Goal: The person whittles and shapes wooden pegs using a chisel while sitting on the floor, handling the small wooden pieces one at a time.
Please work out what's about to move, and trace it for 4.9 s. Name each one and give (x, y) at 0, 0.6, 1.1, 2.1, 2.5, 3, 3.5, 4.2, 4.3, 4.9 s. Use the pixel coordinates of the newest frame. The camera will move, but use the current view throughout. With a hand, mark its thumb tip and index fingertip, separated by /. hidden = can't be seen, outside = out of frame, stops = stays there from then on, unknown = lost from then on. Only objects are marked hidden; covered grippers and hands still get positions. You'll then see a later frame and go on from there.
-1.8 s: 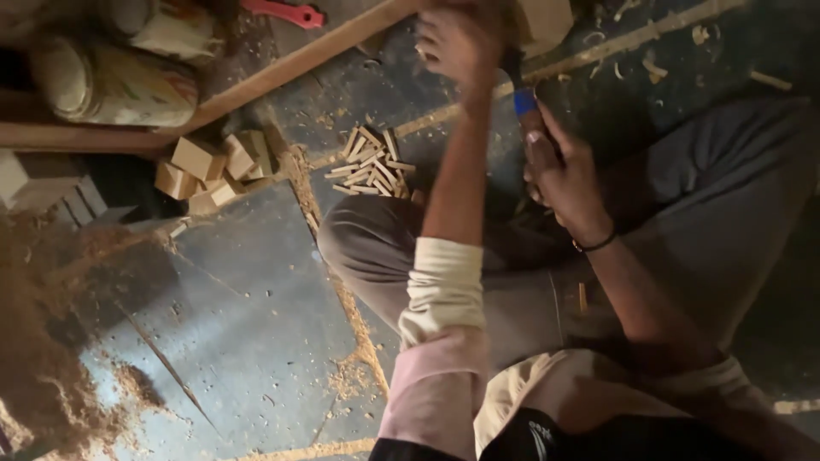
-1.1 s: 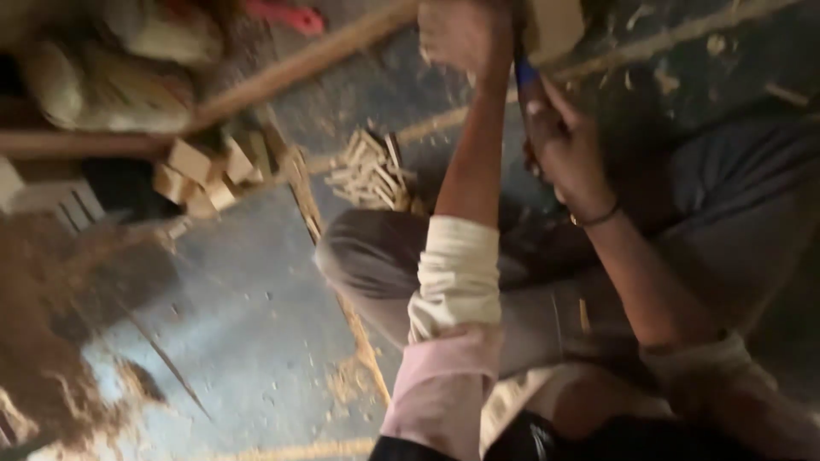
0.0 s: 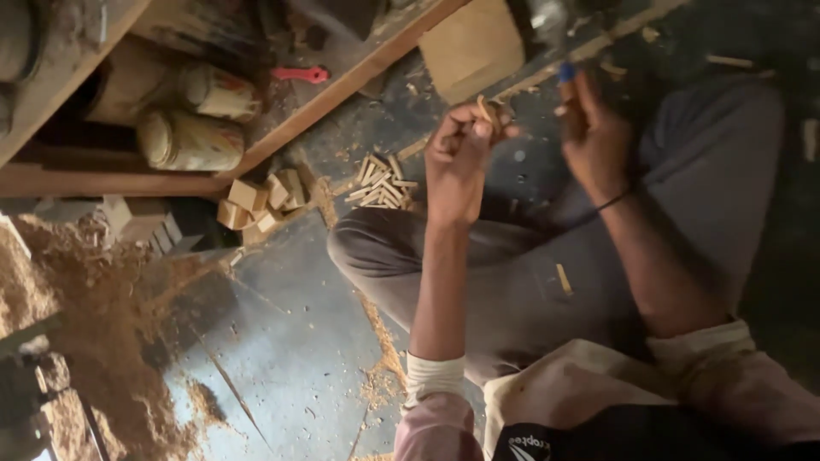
chisel with blue collar: (565, 73) (541, 109) (528, 121) (521, 106) (525, 96) (499, 113) (487, 107) (527, 85) (528, 102) (504, 124)
small wooden peg: (487, 110) outside hidden hidden hidden hidden hidden hidden hidden hidden
left hand: (485, 122)/(492, 113) outside (458, 130)/(456, 123) (428, 80)/(423, 73) (436, 45)/(435, 49) (447, 30)/(441, 49) (470, 63)/(425, 73) (457, 68)/(437, 65) (463, 66)/(449, 65) (460, 60)/(443, 63)
right hand: (563, 102)/(571, 70) (522, 148)/(520, 137) (535, 143)/(531, 128) (534, 132)/(530, 116) (536, 124)/(536, 107) (510, 141)/(512, 113) (491, 129)/(494, 104) (528, 119)/(538, 87) (535, 134)/(542, 104) (515, 153)/(517, 126)

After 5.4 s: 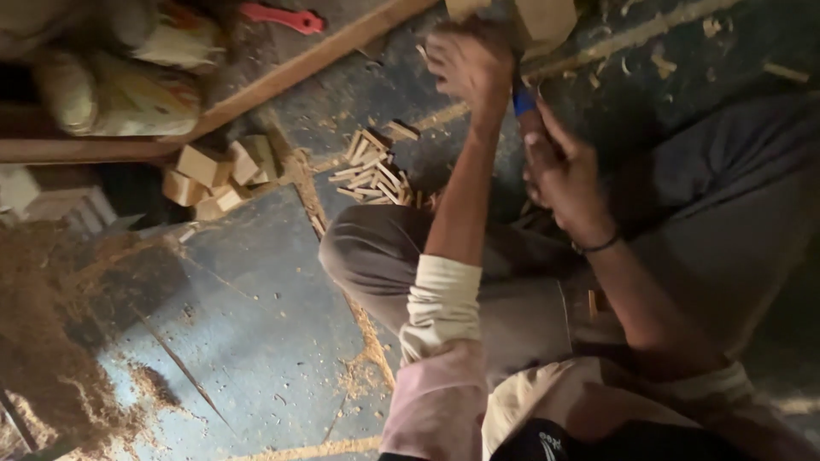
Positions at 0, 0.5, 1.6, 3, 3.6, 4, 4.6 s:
chisel with blue collar: (523, 100) (518, 74) (527, 112) (571, 112) (545, 66) (651, 79) (591, 103)
small wooden peg: hidden hidden hidden hidden (424, 91) (512, 111) (739, 165)
right hand: (531, 137)/(535, 98) (527, 109)/(533, 70) (539, 151)/(541, 112) (573, 153)/(583, 112) (556, 103)/(561, 69) (641, 123)/(668, 83) (598, 148)/(607, 132)

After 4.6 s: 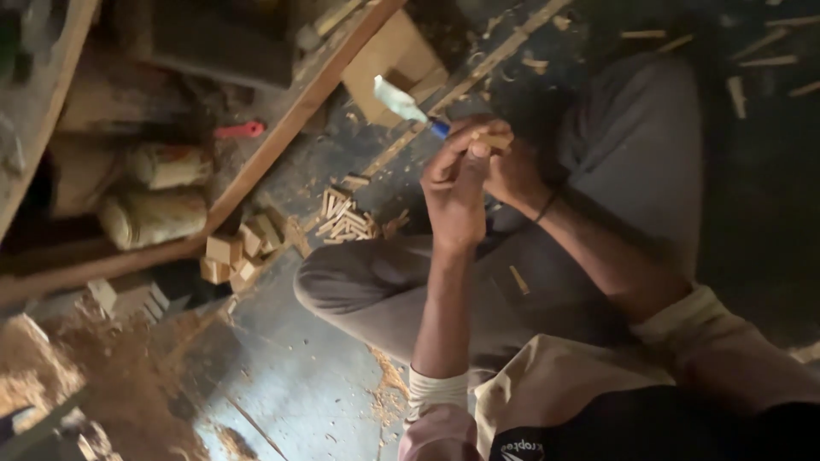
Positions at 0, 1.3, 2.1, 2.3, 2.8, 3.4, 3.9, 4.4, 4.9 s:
chisel with blue collar: (438, 127) (433, 132) (424, 137) (426, 132) (422, 133) (430, 121) (430, 127) (406, 134) (391, 124)
small wooden peg: (357, 179) hidden hidden hidden (362, 165) (341, 81) hidden hidden hidden
left hand: (484, 145)/(496, 130) (337, 229)/(331, 218) (337, 182)/(338, 169) (339, 183)/(343, 172) (357, 168)/(350, 165) (355, 79)/(351, 84) (347, 68)/(346, 85) (340, 63)/(314, 75) (364, 81)/(334, 106)
right hand: (461, 156)/(462, 142) (451, 154)/(449, 131) (442, 162)/(443, 132) (441, 158)/(442, 129) (438, 158)/(439, 129) (443, 148)/(443, 119) (444, 154)/(444, 126) (426, 156)/(419, 134) (404, 146)/(403, 118)

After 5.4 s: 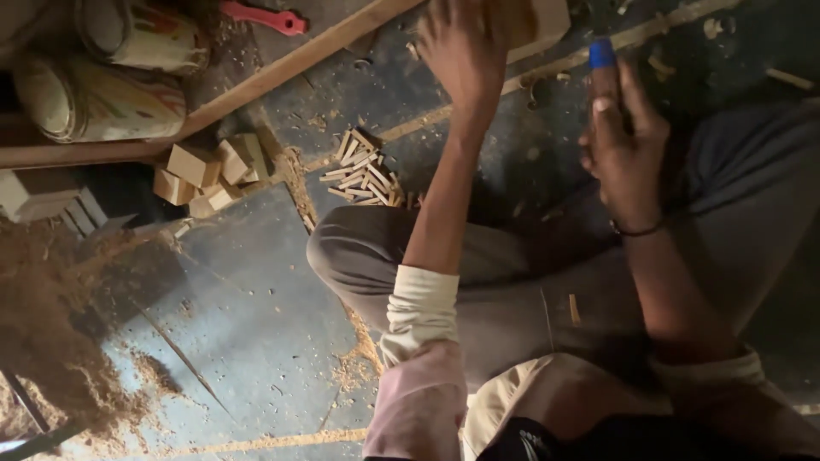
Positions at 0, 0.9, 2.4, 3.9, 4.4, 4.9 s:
chisel with blue collar: (601, 55) (553, 102) (585, 91) (526, 119) (525, 54) (593, 94)
left hand: (486, 1)/outside outside unknown
right hand: (598, 102)/(614, 60) (564, 140)/(568, 101) (586, 135)/(599, 94) (534, 156)/(537, 120) (535, 92)/(532, 58) (603, 135)/(611, 95)

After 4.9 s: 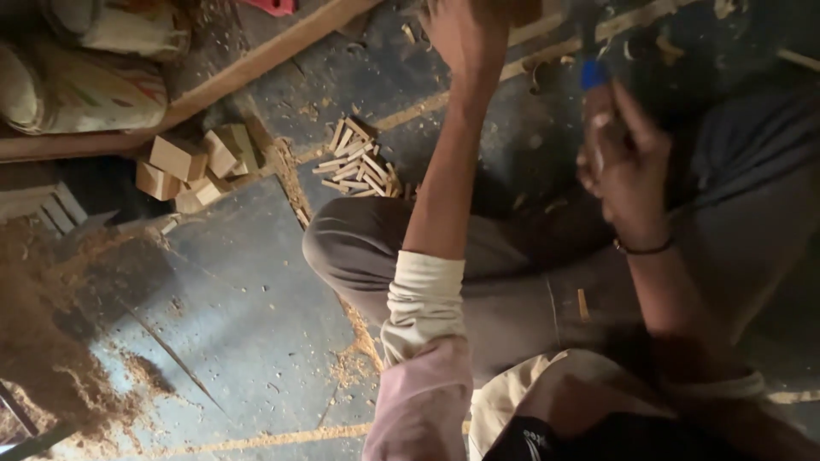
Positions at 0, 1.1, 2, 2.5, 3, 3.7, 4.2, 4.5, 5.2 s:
chisel with blue collar: (592, 74) (543, 100) (528, 83) (556, 54) (588, 94) (575, 76) (491, 51) (668, 61) (518, 117)
small wooden peg: hidden hidden hidden hidden hidden outside (445, 272) (452, 383) outside
right hand: (601, 117)/(610, 76) (556, 138)/(555, 101) (539, 115)/(539, 79) (570, 100)/(576, 55) (596, 135)/(602, 98) (578, 124)/(588, 84) (507, 83)/(503, 51) (657, 105)/(681, 58) (534, 152)/(541, 111)

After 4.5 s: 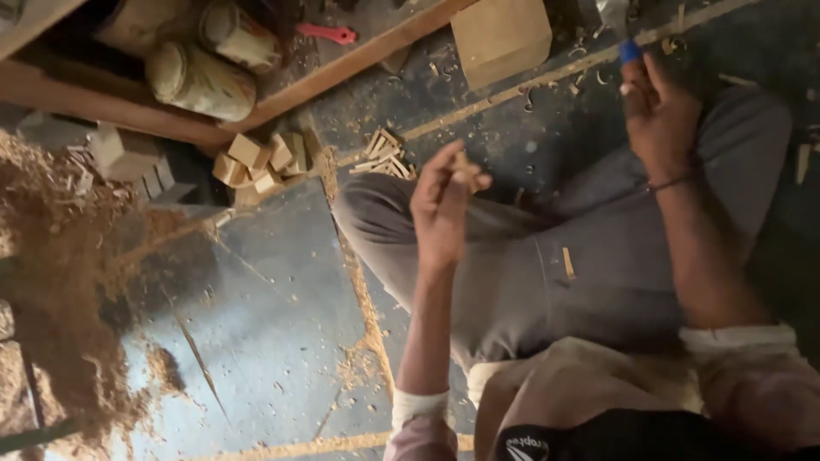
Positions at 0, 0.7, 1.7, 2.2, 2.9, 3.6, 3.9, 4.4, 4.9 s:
chisel with blue collar: (629, 53) (527, 95) (534, 77) (565, 82) (571, 95) (557, 99) (542, 113) (544, 110) (534, 97)
small wooden peg: (468, 172) (554, 195) (617, 40) (606, 52) (504, 9) (513, 8) (513, 8) (513, 8) hidden
left hand: (459, 178)/(459, 148) (527, 188)/(525, 187) (574, 98)/(570, 80) (561, 92)/(558, 84) (505, 16)/(501, 12) (490, 48)/(462, 44) (503, 58)/(463, 57) (499, 57)/(464, 60) (503, 70)/(466, 67)
right hand: (626, 82)/(638, 53) (539, 122)/(544, 92) (549, 89)/(543, 85) (576, 105)/(573, 96) (580, 125)/(586, 102) (575, 128)/(575, 103) (559, 137)/(556, 113) (557, 137)/(557, 111) (543, 120)/(547, 97)

